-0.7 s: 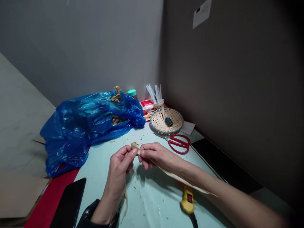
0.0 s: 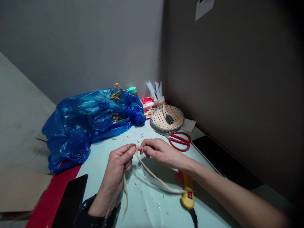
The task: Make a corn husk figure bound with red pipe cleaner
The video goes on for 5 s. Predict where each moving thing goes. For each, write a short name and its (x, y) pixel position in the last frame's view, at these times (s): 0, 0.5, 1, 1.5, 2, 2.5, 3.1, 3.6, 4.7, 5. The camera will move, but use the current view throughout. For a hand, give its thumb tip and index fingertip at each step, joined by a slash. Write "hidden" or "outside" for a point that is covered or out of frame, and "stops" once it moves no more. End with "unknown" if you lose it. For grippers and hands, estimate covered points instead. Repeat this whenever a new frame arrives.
corn husk strips: (138, 155) (139, 154) (136, 148) (133, 146) (133, 167) (139, 156) (148, 153) (143, 153) (144, 142) (148, 141)
left hand: (137, 146)/(140, 150) (138, 146)/(139, 144) (138, 146)/(132, 161) (135, 145)/(133, 159) (134, 140)/(133, 152) (139, 141)/(139, 151) (148, 142)/(150, 147) (143, 142)/(146, 141) (145, 148)/(148, 150) (156, 157)/(161, 147)
right hand: (144, 149)/(142, 156) (138, 148)/(138, 154) (143, 152)/(144, 159) (141, 158)/(138, 159) (133, 163)/(131, 167) (137, 144)/(134, 143) (145, 137)/(138, 140) (139, 143)/(133, 141) (143, 138)/(145, 150) (148, 134)/(148, 143)

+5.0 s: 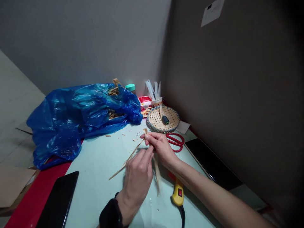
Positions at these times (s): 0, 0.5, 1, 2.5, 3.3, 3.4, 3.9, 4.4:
corn husk strips: (145, 141) (138, 145) (134, 144) (137, 147) (142, 143) (144, 141) (142, 153) (138, 150)
left hand: (152, 157)/(157, 148) (142, 144)/(141, 146) (136, 143)/(136, 148) (140, 144)/(136, 144) (145, 155)/(149, 149) (149, 154)/(152, 151) (143, 144)/(140, 147) (135, 145)/(136, 150)
right hand: (145, 134)/(144, 142) (137, 144)/(136, 140) (138, 151)/(138, 155) (137, 146)/(139, 154) (141, 140)/(139, 144) (143, 139)/(140, 142) (138, 146)/(138, 153) (140, 147)/(141, 150)

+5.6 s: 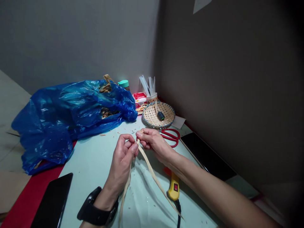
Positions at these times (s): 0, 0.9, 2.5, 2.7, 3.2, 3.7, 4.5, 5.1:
corn husk strips: (141, 149) (131, 140) (130, 146) (128, 141) (122, 155) (139, 149) (131, 153) (134, 138)
left hand: (139, 142)/(134, 143) (129, 142)/(131, 140) (134, 144)/(132, 142) (131, 143)/(130, 142) (131, 142)/(129, 143) (143, 144)/(141, 153) (133, 141)/(131, 142) (137, 153)/(142, 153)
right hand: (136, 133)/(142, 141) (134, 142)/(135, 147) (135, 145)/(131, 147) (133, 150)/(132, 149) (128, 153)/(128, 151) (139, 133)/(142, 139) (128, 144)/(132, 147) (133, 139)/(136, 144)

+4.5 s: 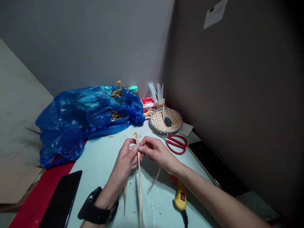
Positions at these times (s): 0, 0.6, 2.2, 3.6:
corn husk strips: (139, 156) (142, 142) (133, 157) (140, 142)
left hand: (141, 145)/(139, 145) (144, 156)/(149, 157) (141, 148)/(138, 148) (147, 133)/(146, 132)
right hand: (137, 147)/(140, 150) (142, 143)/(143, 147) (135, 161)/(136, 159) (181, 118)/(181, 119)

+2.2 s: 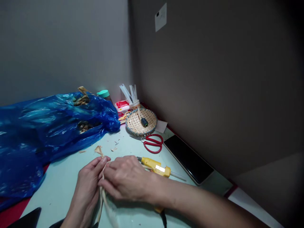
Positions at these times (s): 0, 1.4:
corn husk strips: (103, 172) (115, 151)
left hand: (113, 158)/(111, 158) (123, 139)/(121, 138)
right hand: (105, 177)/(108, 173) (155, 117)/(156, 118)

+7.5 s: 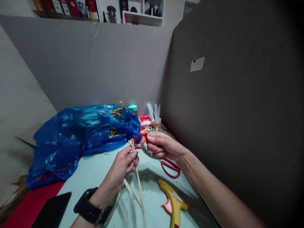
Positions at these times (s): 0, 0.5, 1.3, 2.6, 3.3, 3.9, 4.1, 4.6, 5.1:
corn husk strips: (135, 167) outside (116, 213) (135, 180) stops
red pipe cleaner: (142, 136) (118, 180) (141, 166) (132, 150) (133, 155) (137, 155) (138, 156) (137, 155) (134, 157)
left hand: (140, 149)/(142, 149) (135, 192)/(136, 196) (125, 179)/(128, 188) (126, 149)/(127, 147) (130, 154)/(128, 155) (136, 164)/(136, 171) (137, 159)/(139, 163) (138, 162)/(139, 164) (138, 162)/(137, 164)
right hand: (148, 137)/(144, 143) (133, 191)/(120, 180) (148, 175)/(149, 181) (146, 150)/(145, 152) (146, 160)/(147, 164) (147, 165)/(148, 169) (145, 167)/(146, 169) (140, 171)/(140, 172) (137, 162)/(137, 163)

